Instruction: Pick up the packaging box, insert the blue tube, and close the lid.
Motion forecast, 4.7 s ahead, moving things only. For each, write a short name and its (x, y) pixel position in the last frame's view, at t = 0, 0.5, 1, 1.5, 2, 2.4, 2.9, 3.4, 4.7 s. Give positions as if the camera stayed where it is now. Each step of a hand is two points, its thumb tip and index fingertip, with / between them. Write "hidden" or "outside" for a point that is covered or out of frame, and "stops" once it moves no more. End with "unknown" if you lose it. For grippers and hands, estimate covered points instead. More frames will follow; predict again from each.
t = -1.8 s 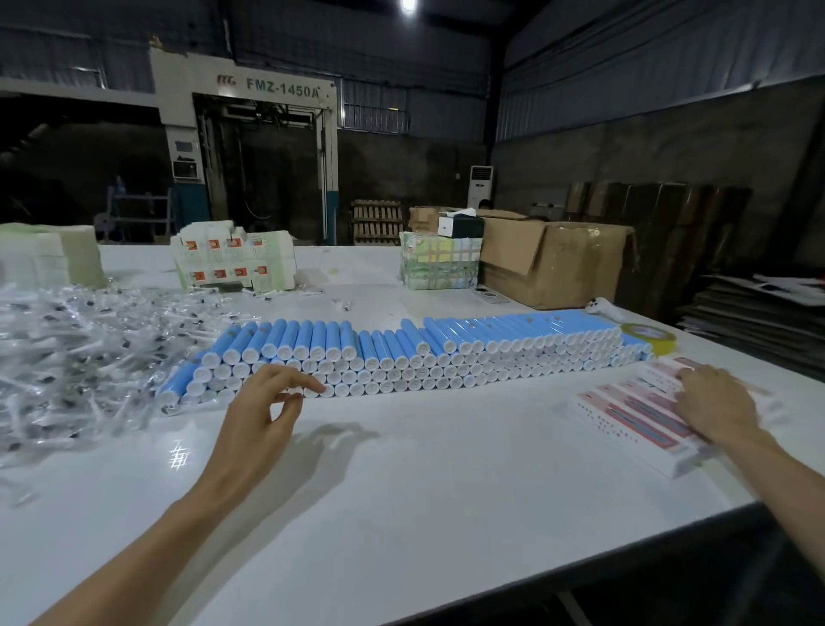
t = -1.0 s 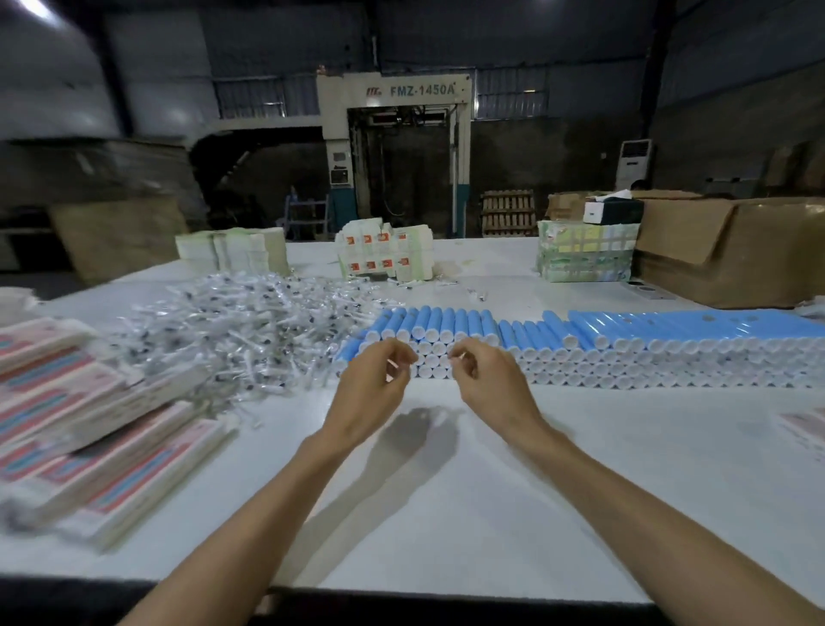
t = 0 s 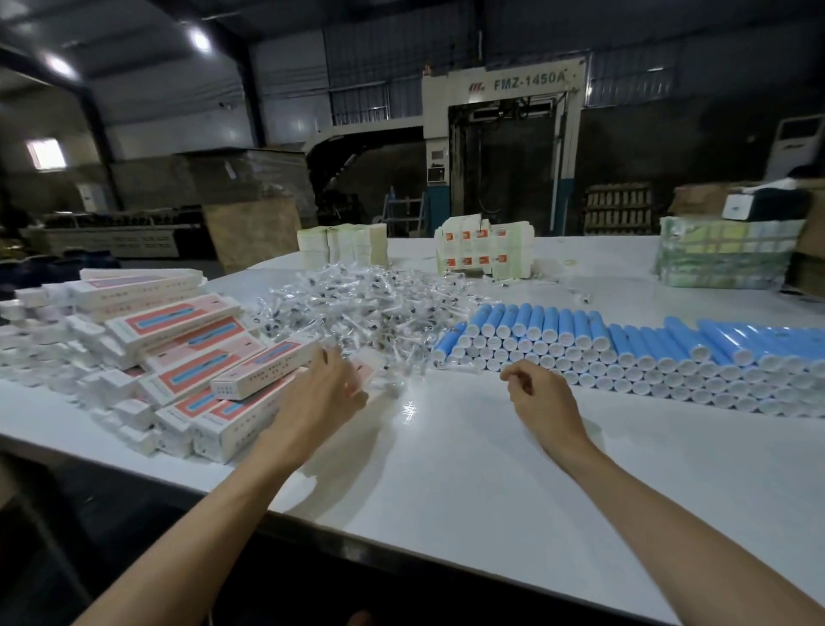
pink and white packaging box: (346, 382) (483, 347) (481, 352) (495, 353) (504, 362) (506, 353) (458, 335) (383, 291) (499, 368)
blue tube: hidden hidden (620, 337) (603, 258) (560, 270) (551, 274) hidden hidden hidden
left hand: (362, 391)/(344, 369) (502, 313)/(482, 313) (492, 326)/(479, 316) (510, 336)/(497, 323) (519, 339)/(510, 331) (525, 338)/(511, 321) (471, 308)/(465, 301) (403, 292)/(377, 278) (521, 339)/(501, 319)
right hand: (514, 382)/(502, 381) (550, 348)/(542, 351) (591, 316)/(615, 330) (593, 261)/(597, 263) (550, 263)/(555, 270) (530, 283)/(543, 287) (519, 275)/(517, 298) (401, 381)/(393, 367) (510, 292)/(520, 265)

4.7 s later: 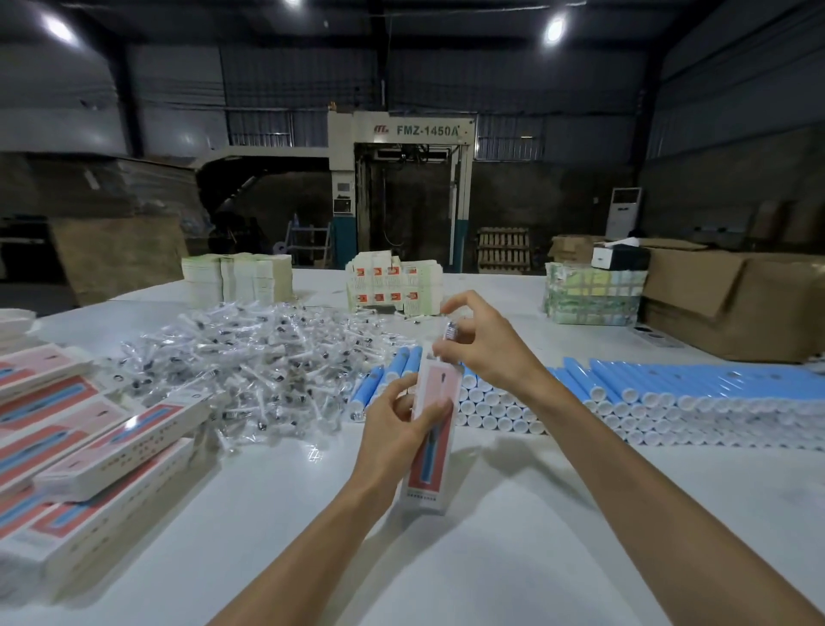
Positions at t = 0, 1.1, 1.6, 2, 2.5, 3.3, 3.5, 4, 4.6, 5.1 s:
pink and white packaging box: (432, 432) (459, 441) (479, 459) (473, 462) (472, 462) (469, 398) (578, 411) outside outside hidden
left hand: (449, 394)/(426, 371) (458, 382)/(445, 361) (474, 389)/(465, 381) (475, 389)/(459, 378) (471, 387)/(465, 368) (449, 376)/(438, 365) (483, 420)/(491, 404) (488, 446)/(513, 441) (488, 440)/(513, 440) (406, 410)/(406, 404)
right hand: (436, 344)/(445, 315) (464, 376)/(459, 367) (510, 346)/(490, 351) (488, 375)/(473, 377) (491, 377)/(475, 382) (464, 420)/(470, 375) (574, 430)/(575, 394) outside outside (430, 416)/(427, 425)

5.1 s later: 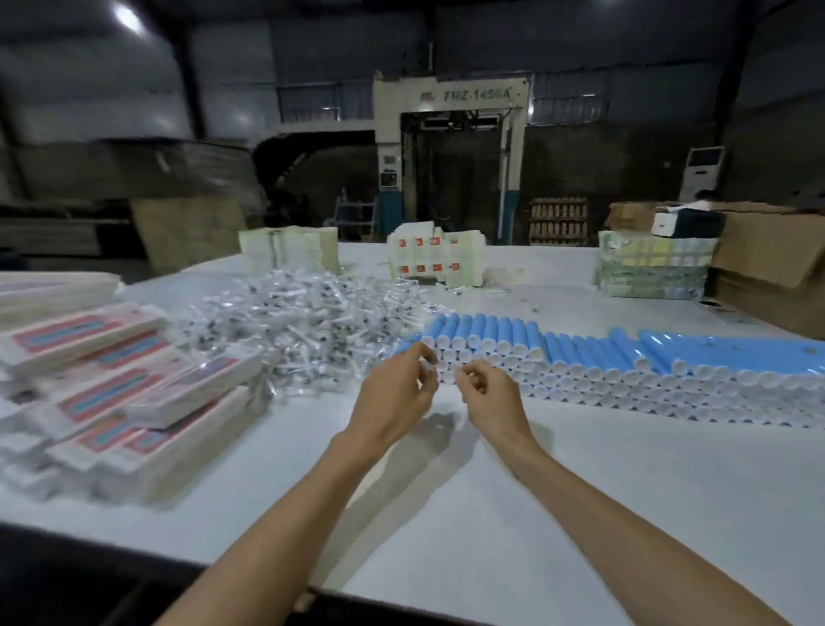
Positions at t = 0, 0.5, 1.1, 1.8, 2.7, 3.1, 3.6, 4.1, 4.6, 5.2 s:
pink and white packaging box: (196, 386) (206, 375) (439, 320) (427, 332) (459, 347) (464, 362) (391, 325) (285, 323) (365, 345) (509, 380)
blue tube: hidden hidden hidden (532, 334) (518, 246) (510, 282) hidden hidden hidden hidden
wrapped white brush head: hidden hidden hidden hidden hidden hidden hidden hidden (464, 331) (559, 287)
left hand: (435, 369)/(435, 364) (223, 375)/(194, 375) (410, 299)/(437, 319) (423, 335)/(442, 347) (461, 343)/(473, 343) (466, 348)/(478, 347) (402, 312)/(419, 323) (320, 312)/(336, 320) (388, 326)/(398, 329) (506, 358)/(505, 353)
right hand: (460, 377)/(456, 385) (437, 407)/(430, 413) (464, 389)/(452, 385) (517, 322)/(545, 341) (517, 244)/(517, 248) (505, 282)/(520, 270) (475, 299)/(472, 308) (349, 369)/(348, 380) (461, 342)/(465, 333) (560, 284)/(578, 263)

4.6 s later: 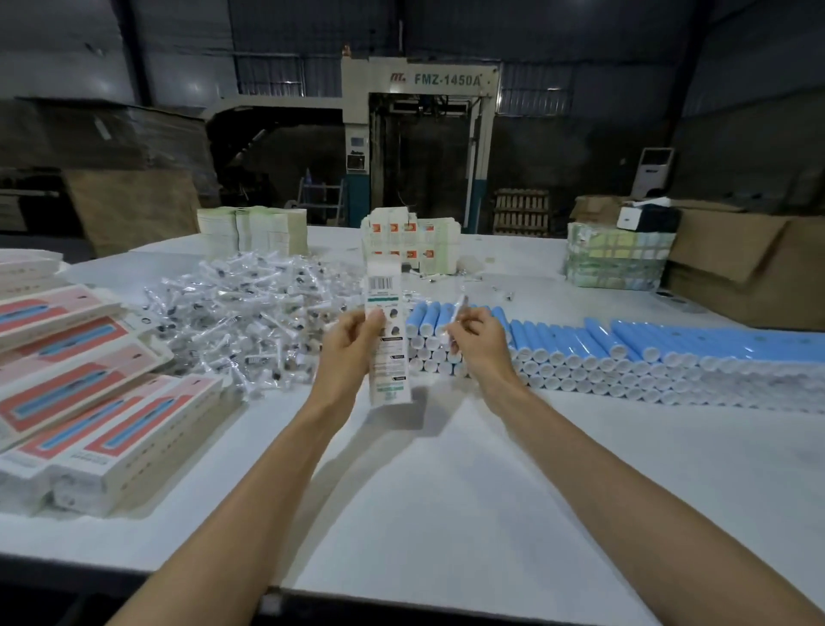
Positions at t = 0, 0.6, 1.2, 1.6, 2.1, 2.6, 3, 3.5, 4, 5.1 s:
pink and white packaging box: (388, 336) (504, 371) (505, 375) (500, 369) (498, 387) (498, 390) (502, 394) (501, 402) (490, 362) outside
wrapped white brush head: (454, 319) (553, 276) hidden hidden hidden hidden hidden hidden hidden hidden
left hand: (378, 313)/(387, 317) (498, 347)/(495, 341) (501, 345)/(475, 301) (496, 339)/(477, 300) (497, 346)/(485, 315) (502, 348)/(489, 311) (505, 352)/(494, 301) (504, 353)/(492, 322) (473, 326)/(452, 303) (535, 416)/(564, 428)
right hand: (451, 330)/(454, 321) (554, 273)/(572, 253) (495, 305)/(491, 313) (499, 328)/(504, 302) (511, 318)/(504, 324) (516, 307)/(498, 317) (512, 315)/(499, 318) (506, 333)/(494, 327) (498, 347)/(479, 335) outside

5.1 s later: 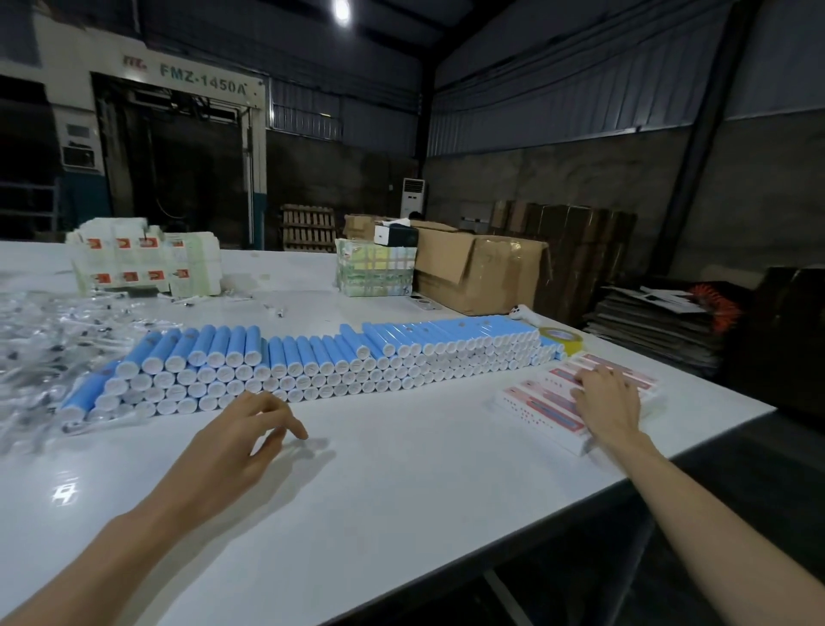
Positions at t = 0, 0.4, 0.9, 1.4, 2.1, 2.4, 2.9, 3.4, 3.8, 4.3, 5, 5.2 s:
pink and white packaging box: outside outside outside outside (86, 409) (57, 408) (91, 401) (126, 411) (124, 417) (96, 420) outside outside
blue tube: hidden hidden hidden hidden (269, 350) (253, 343) (258, 301) (221, 284) (229, 288) (181, 317) hidden hidden
left hand: (280, 433)/(304, 437) (278, 420)/(299, 418) outside outside (167, 362)/(118, 351) (153, 365)/(89, 348) (167, 371)/(146, 351) (189, 376)/(170, 358) (195, 376)/(165, 342) (187, 379)/(148, 315) outside outside
right hand: (576, 388)/(582, 375) (518, 361)/(522, 356) (182, 410)/(167, 413) (179, 423)/(158, 427) (276, 324)/(270, 331) (238, 331)/(263, 341) (255, 297)/(265, 312) (215, 282)/(216, 284) (224, 289)/(225, 291) (157, 336)/(174, 307) outside outside

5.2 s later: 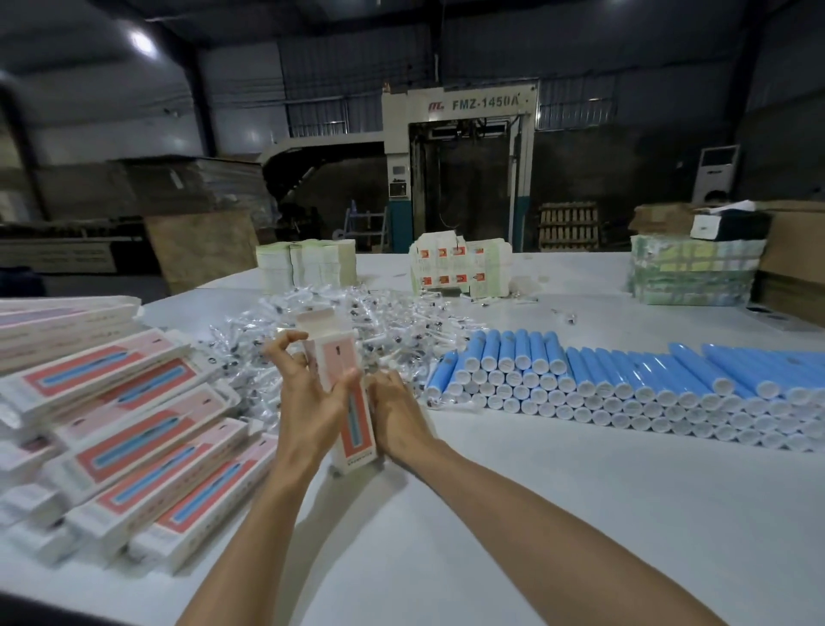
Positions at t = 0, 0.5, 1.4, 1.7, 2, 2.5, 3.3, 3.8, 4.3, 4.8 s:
pink and white packaging box: (344, 398) (357, 402) (549, 423) (546, 425) (554, 429) (561, 447) (569, 456) (570, 457) (571, 446) (710, 407)
wrapped white brush head: hidden (428, 333) (544, 327) hidden hidden hidden hidden hidden hidden hidden
left hand: (351, 366)/(305, 340) (359, 367)/(309, 343) (573, 389)/(522, 343) (564, 389)/(515, 334) (575, 387)/(539, 346) (567, 380)/(558, 353) (583, 389)/(549, 346) (582, 386)/(563, 344) (559, 379)/(533, 358) (569, 408)/(557, 380)
right hand: (362, 386)/(358, 403) (415, 338)/(421, 329) (541, 324)/(543, 317) (535, 331)/(531, 338) (569, 363)/(567, 343) (577, 369)/(574, 373) (590, 356)/(573, 359) (590, 369)/(574, 358) (564, 373)/(582, 355) (721, 443)/(722, 392)

